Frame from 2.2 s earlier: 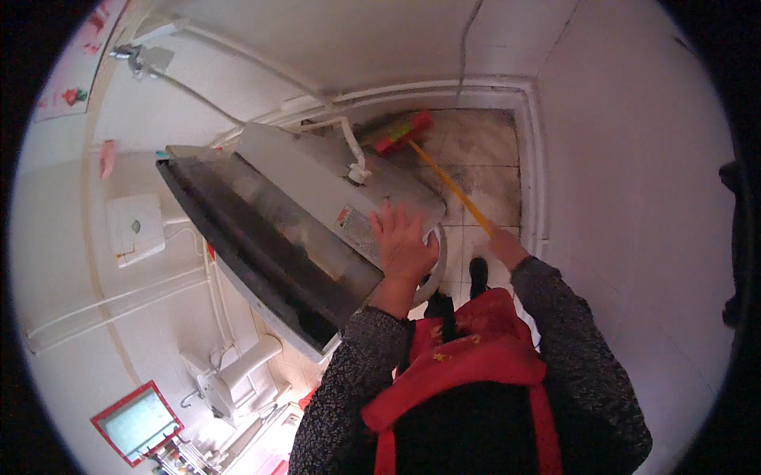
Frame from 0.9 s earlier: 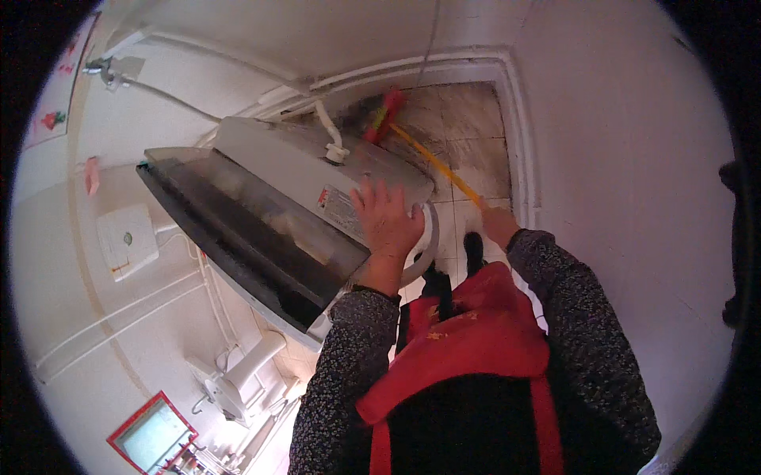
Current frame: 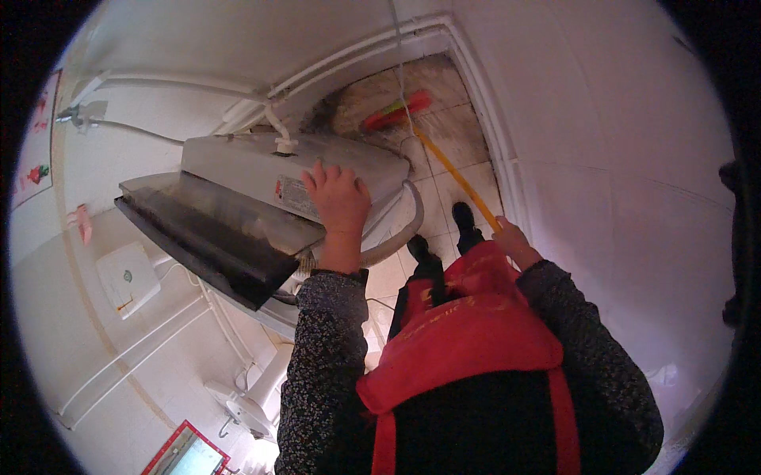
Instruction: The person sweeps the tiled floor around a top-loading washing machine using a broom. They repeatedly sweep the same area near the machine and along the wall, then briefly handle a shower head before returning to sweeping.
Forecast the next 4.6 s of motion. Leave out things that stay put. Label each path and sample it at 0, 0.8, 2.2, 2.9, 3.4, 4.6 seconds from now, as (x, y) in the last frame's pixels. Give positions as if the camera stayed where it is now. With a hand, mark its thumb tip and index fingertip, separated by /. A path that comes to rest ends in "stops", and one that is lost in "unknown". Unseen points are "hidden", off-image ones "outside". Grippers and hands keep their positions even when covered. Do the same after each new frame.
red broom with yellow handle: (438, 154) (433, 146) (431, 138) (443, 173) hidden (470, 219)
top-loading washing machine: (264, 216) (261, 222) (272, 215) (258, 254) (271, 268) (290, 233)
left hand: (358, 182)/(350, 177) (359, 183)/(355, 176) (360, 187)/(354, 180) (319, 315)/(312, 309) (296, 347)/(287, 342) (322, 301)/(312, 292)
right hand: (496, 233)/(497, 216) (485, 242)/(490, 238) (482, 230)/(488, 229) (490, 205)/(497, 211) (383, 223)/(388, 231) (504, 289)/(506, 281)

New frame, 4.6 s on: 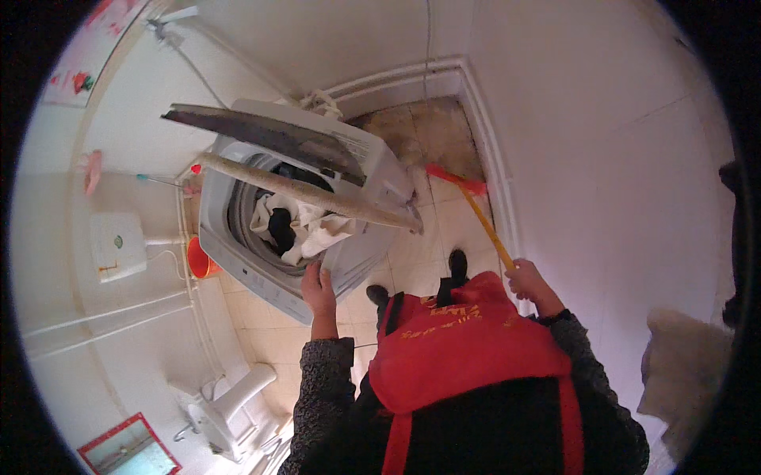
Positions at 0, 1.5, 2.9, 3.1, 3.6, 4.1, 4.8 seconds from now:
red broom with yellow handle: (474, 208) (451, 197) (452, 186) (455, 182) (462, 175) (461, 184) (459, 198)
left hand: (327, 272)/(318, 264) (329, 275)/(320, 267) (176, 150)/(175, 150) (139, 109)/(135, 112) outside (241, 93)/(233, 94) (222, 123)/(220, 125)
right hand: (506, 274)/(507, 269) (498, 287)/(498, 283) (505, 274)/(512, 280) (505, 269)/(512, 275) (512, 261)/(515, 274) (497, 296)/(503, 304) (492, 324)/(498, 327)

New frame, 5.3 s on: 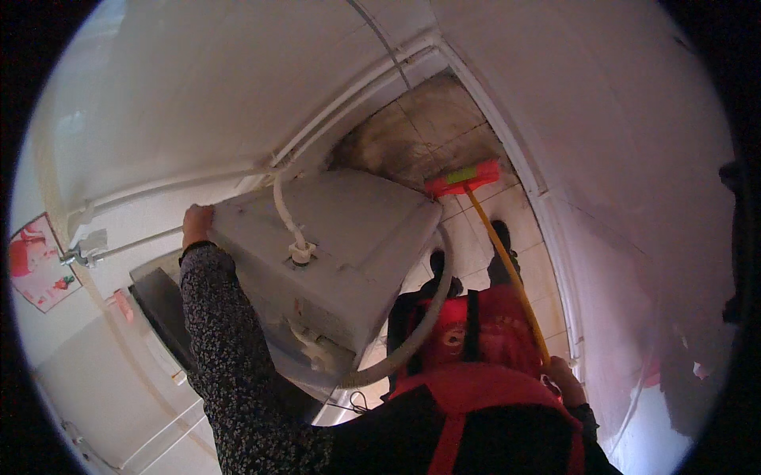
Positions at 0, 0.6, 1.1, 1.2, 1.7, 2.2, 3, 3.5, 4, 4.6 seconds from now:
red broom with yellow handle: (490, 228) (487, 250) (501, 296) (497, 285) (491, 301) (486, 306) (484, 323) (496, 301) (470, 255) (435, 214)
top-loading washing machine: (307, 285) (301, 270) (301, 270) (301, 270) (301, 270) (308, 267) (300, 263) (297, 273) (291, 273) (284, 276)
left hand: (207, 211)/(205, 211) (273, 137)/(268, 132) (498, 289)/(503, 272) (489, 371)/(493, 360) (272, 411)/(253, 408) (303, 369)/(308, 373) (288, 361)/(280, 357) (275, 354)/(264, 350) (276, 350)/(284, 345) (278, 352)/(286, 350)
right hand: (538, 368)/(543, 370) (520, 372)/(527, 372) (533, 366)/(538, 366) (539, 365)/(544, 364) (531, 368)/(536, 367) (528, 373)/(534, 373) (528, 399)/(533, 400) (530, 382)/(536, 381) (525, 328)/(528, 323) (493, 276)/(498, 274)

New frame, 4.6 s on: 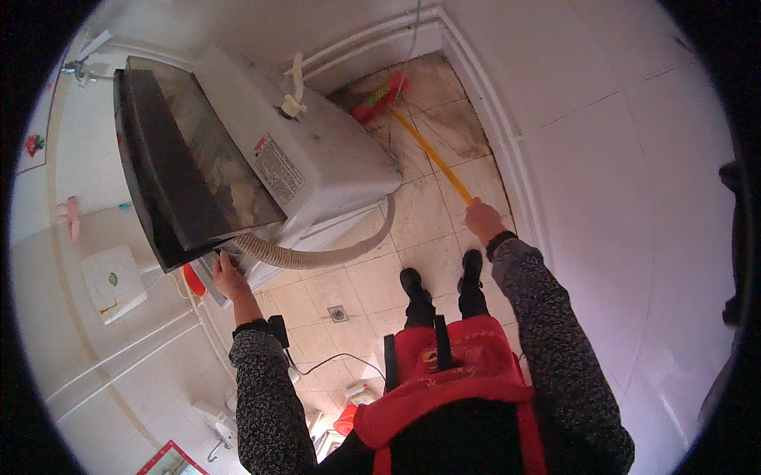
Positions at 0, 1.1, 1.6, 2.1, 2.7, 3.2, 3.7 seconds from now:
red broom with yellow handle: (420, 139) (466, 185) (430, 149) (468, 205) (469, 206) (461, 144) (483, 213)
right hand: (473, 210)/(477, 211) (553, 276)/(556, 274) (500, 217)/(503, 217) (529, 312)/(533, 310) (534, 316)/(537, 315) (501, 238)/(507, 242) (524, 326)/(526, 339)

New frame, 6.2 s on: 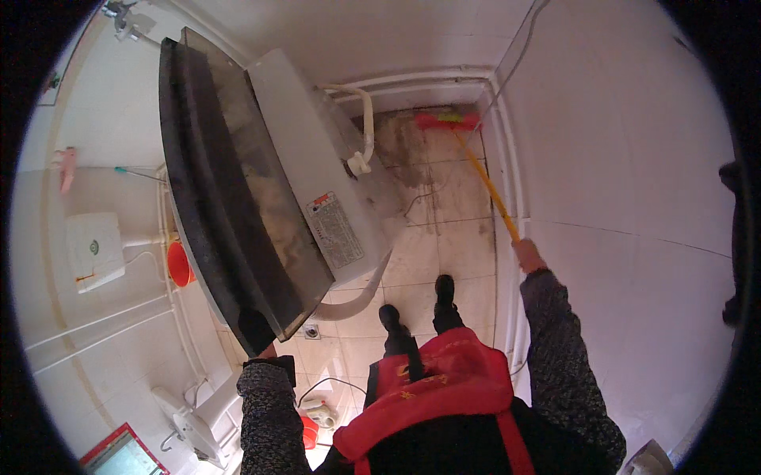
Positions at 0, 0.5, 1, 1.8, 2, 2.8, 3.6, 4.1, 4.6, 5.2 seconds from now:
red broom with yellow handle: (474, 162) (474, 177) (459, 231) (463, 303) (469, 278) (454, 282) (456, 313) (445, 373) (453, 352) (471, 350)
top-loading washing machine: hidden hidden hidden (292, 192) (293, 197) (289, 202) (297, 202) (293, 198) (295, 204) (299, 212)
right hand: (512, 243)/(515, 252) (507, 264)/(512, 271) (489, 325)/(494, 326) (465, 382)/(466, 390) (472, 356)/(470, 365) (470, 374)/(473, 376) (472, 402)/(476, 403) (433, 452)/(434, 453) (427, 426)/(429, 429) (452, 414)/(448, 418)

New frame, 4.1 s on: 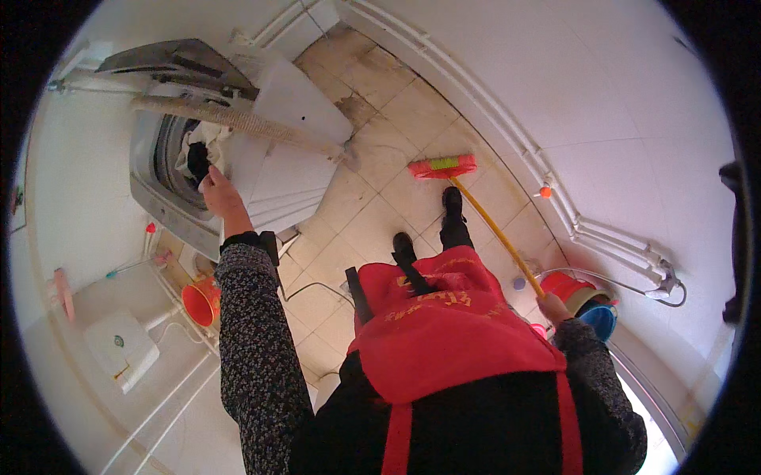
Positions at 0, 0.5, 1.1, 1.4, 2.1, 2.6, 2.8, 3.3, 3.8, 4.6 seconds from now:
red broom with yellow handle: (478, 207) (468, 181) (475, 158) (498, 201) (471, 153) (460, 184) (461, 188) (491, 196) (491, 198) (522, 233)
left hand: (213, 168)/(212, 173) (223, 200)/(216, 198) (350, 289)/(340, 283) (380, 268)/(370, 260) (399, 276)/(391, 268) (446, 271)/(443, 272) (443, 285)/(435, 282) (459, 288)/(456, 288) (457, 294)/(453, 290) (485, 297)/(482, 299)
right hand: (538, 297)/(539, 299) (509, 275)/(514, 279) (518, 236)/(519, 247) (535, 293)/(538, 300) (497, 229)/(500, 240) (426, 243)/(427, 253) (422, 231)/(418, 237) (437, 252)/(441, 254) (441, 244)/(441, 249) (472, 270)/(477, 273)

